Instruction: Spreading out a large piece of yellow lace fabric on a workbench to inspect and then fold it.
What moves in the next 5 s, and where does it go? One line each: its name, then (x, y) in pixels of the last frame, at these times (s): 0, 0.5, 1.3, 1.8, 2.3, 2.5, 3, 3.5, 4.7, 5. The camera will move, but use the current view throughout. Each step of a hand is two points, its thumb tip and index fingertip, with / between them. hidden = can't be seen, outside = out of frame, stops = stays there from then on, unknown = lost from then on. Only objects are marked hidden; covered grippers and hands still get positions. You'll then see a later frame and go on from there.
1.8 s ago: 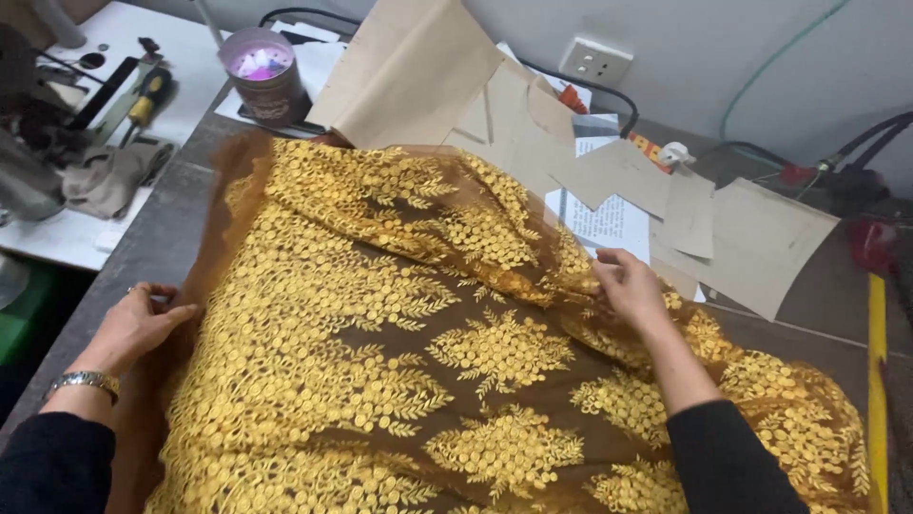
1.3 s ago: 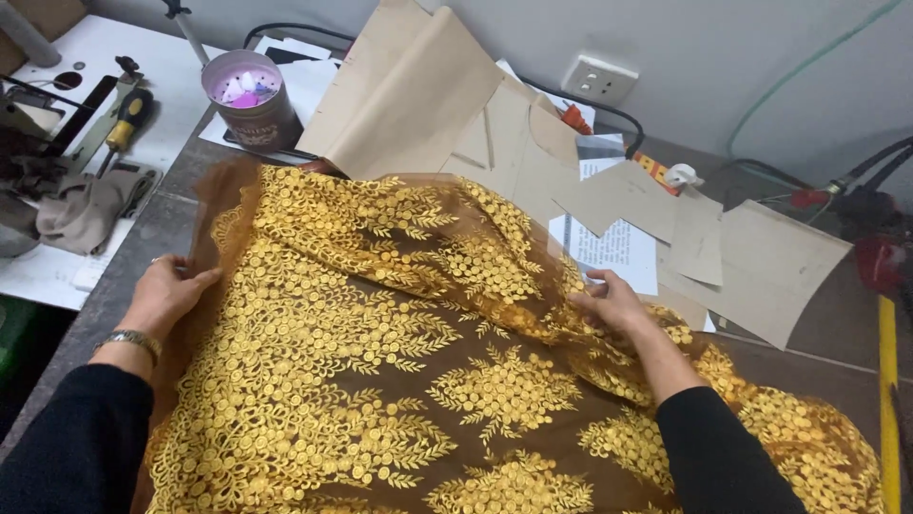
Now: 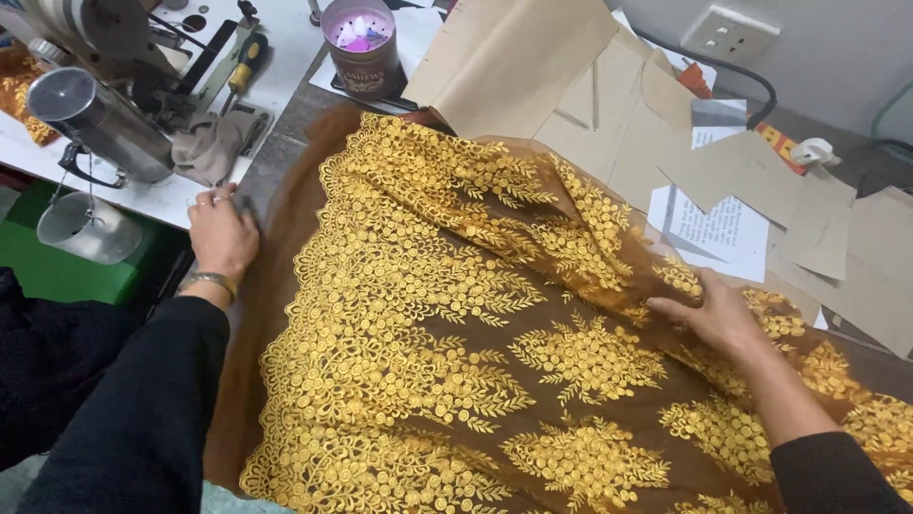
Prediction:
yellow embroidered lace fabric: (556, 357) (572, 353) (559, 336) (578, 365) (582, 367) (583, 371) (574, 371) (573, 367) stops
left hand: (240, 212)/(232, 185) (328, 202)/(309, 200) (318, 150)/(308, 141) (334, 303)/(326, 264) (359, 352)/(355, 324) (351, 363)/(348, 329) (347, 362)/(327, 324) (273, 332)/(245, 301) (352, 406)/(317, 362) (354, 404)/(319, 359)
right hand: (653, 302)/(695, 267) (676, 300)/(679, 305) (711, 250)/(724, 216) (789, 405)/(782, 385) (682, 507)/(672, 483) (633, 496)/(629, 458) (585, 460)/(601, 414) (589, 459)/(607, 409) outside/(616, 472) outside/(623, 472)

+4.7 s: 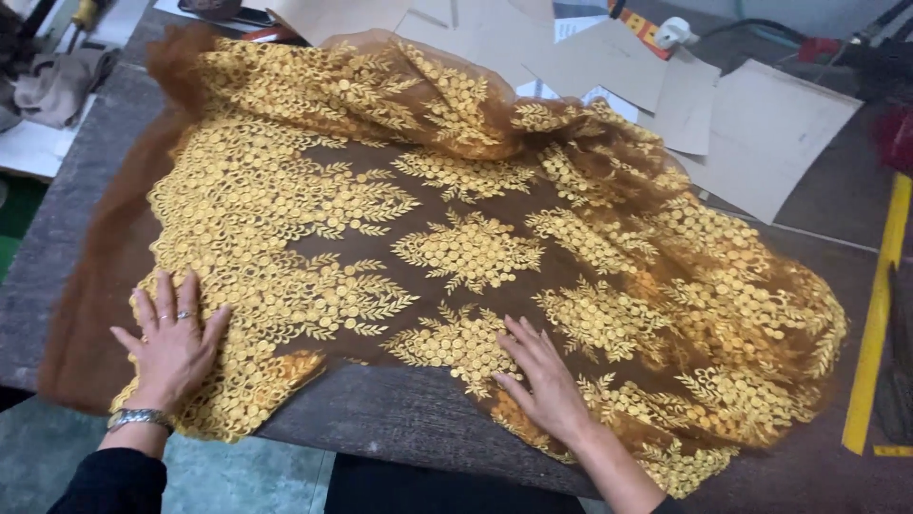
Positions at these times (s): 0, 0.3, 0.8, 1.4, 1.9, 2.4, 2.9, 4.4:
yellow embroidered lace fabric: (456, 250) (453, 245) (461, 246) (464, 249) (466, 251) (474, 233) (475, 238) (481, 238)
left hand: (226, 305)/(191, 272) (228, 304)/(192, 269) (236, 305)/(197, 270) (476, 421)/(510, 370) (487, 387)/(499, 382) (468, 282)/(471, 281) (467, 283)/(468, 280) (527, 310)/(545, 303)
right hand: (494, 378)/(492, 336) (505, 370)/(499, 335) (613, 376)/(603, 371) (602, 438)/(598, 432) (646, 484)/(656, 432) (688, 283)/(693, 245) (596, 397)/(608, 361) (600, 435)/(591, 420)

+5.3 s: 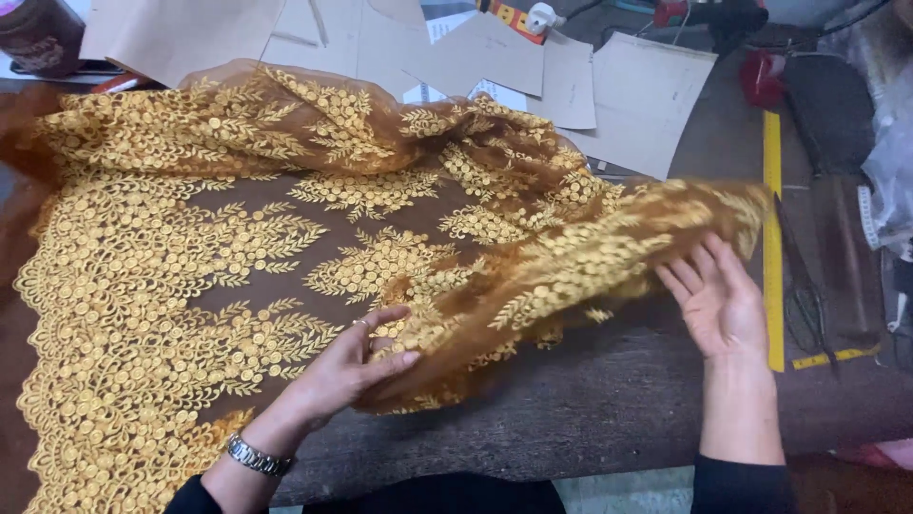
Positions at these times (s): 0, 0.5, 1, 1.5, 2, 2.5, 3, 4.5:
yellow embroidered lace fabric: (382, 257) (381, 253) (384, 248) (374, 250) (379, 244) (377, 244) (384, 244) (408, 239)
left hand: (413, 359)/(414, 310) (363, 328)/(379, 341) (287, 319)/(301, 311) (132, 278)/(137, 279) (310, 375)/(283, 315) (288, 358)/(269, 294) (373, 326)/(376, 289) (244, 250)/(259, 242)
right hand: (713, 244)/(700, 229) (674, 273)/(680, 259) (723, 254)/(711, 238) (728, 181)/(735, 171) (641, 287)/(670, 264) (743, 226)/(751, 209) (790, 213)/(769, 203) outside/(883, 216)

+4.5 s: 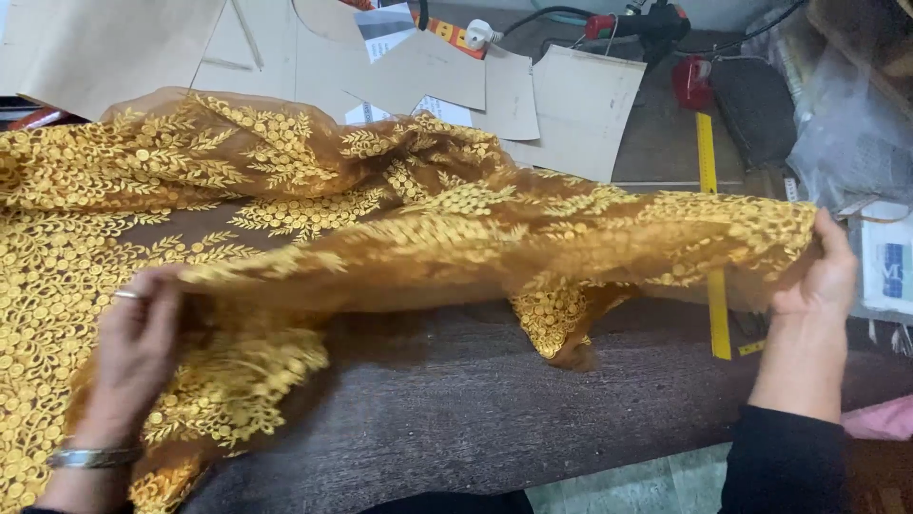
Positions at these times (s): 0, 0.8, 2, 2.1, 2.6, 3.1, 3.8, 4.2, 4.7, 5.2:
yellow embroidered lace fabric: (349, 264) (301, 272) (299, 282) stops
left hand: (175, 289)/(193, 278) (477, 385)/(445, 292) (370, 327)/(367, 306) (414, 379)/(381, 309) (384, 346)/(372, 321) (389, 356)/(382, 315) (380, 341)/(383, 307) (387, 344)/(386, 331) (374, 347)/(384, 324) (392, 372)/(386, 324)
right hand: (822, 210)/(796, 210) (419, 332)/(429, 344) (436, 315)/(435, 310) (435, 315)/(435, 315) (440, 363)/(430, 301) (421, 346)/(416, 333) (422, 354)/(419, 346) (428, 381)/(420, 375) (437, 339)/(427, 331) (441, 348)/(435, 339)

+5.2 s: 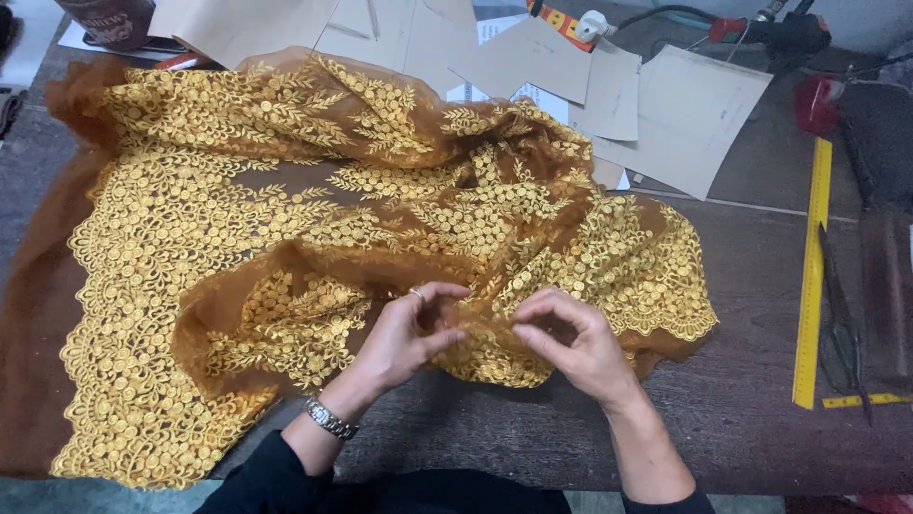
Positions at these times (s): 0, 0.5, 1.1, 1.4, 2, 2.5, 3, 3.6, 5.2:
left hand: (464, 347)/(464, 300) (461, 326)/(463, 285) (458, 324)/(463, 283) (464, 334)/(467, 291) (473, 323)/(470, 300) (523, 297)/(514, 234) (534, 264)/(530, 277) (360, 291)/(356, 245) (407, 320)/(406, 314)
right hand: (520, 332)/(515, 322) (510, 352)/(503, 332) (489, 342)/(486, 336) (507, 326)/(503, 324) (522, 328)/(508, 317) (574, 273)/(556, 271) (524, 336)/(538, 264) (910, 273)/(883, 258) unknown

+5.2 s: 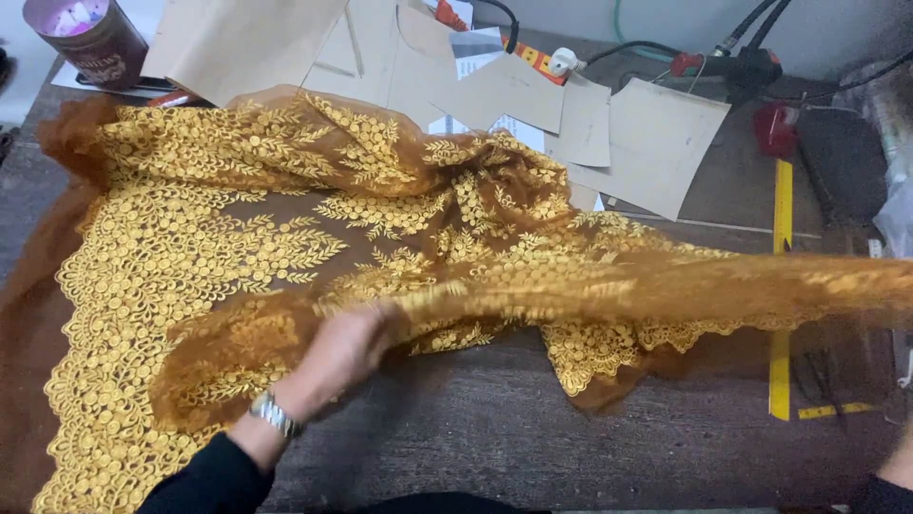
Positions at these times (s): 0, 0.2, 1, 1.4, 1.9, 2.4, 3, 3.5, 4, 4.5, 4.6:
yellow embroidered lace fabric: (385, 278) (386, 282) (391, 287) (369, 289) (350, 288) stops
left hand: (395, 342)/(394, 336) (439, 474)/(427, 467) (647, 377)/(634, 369) (636, 407)/(641, 385) (373, 366)/(357, 297) (317, 456)/(308, 366) (328, 447)/(319, 367) stops

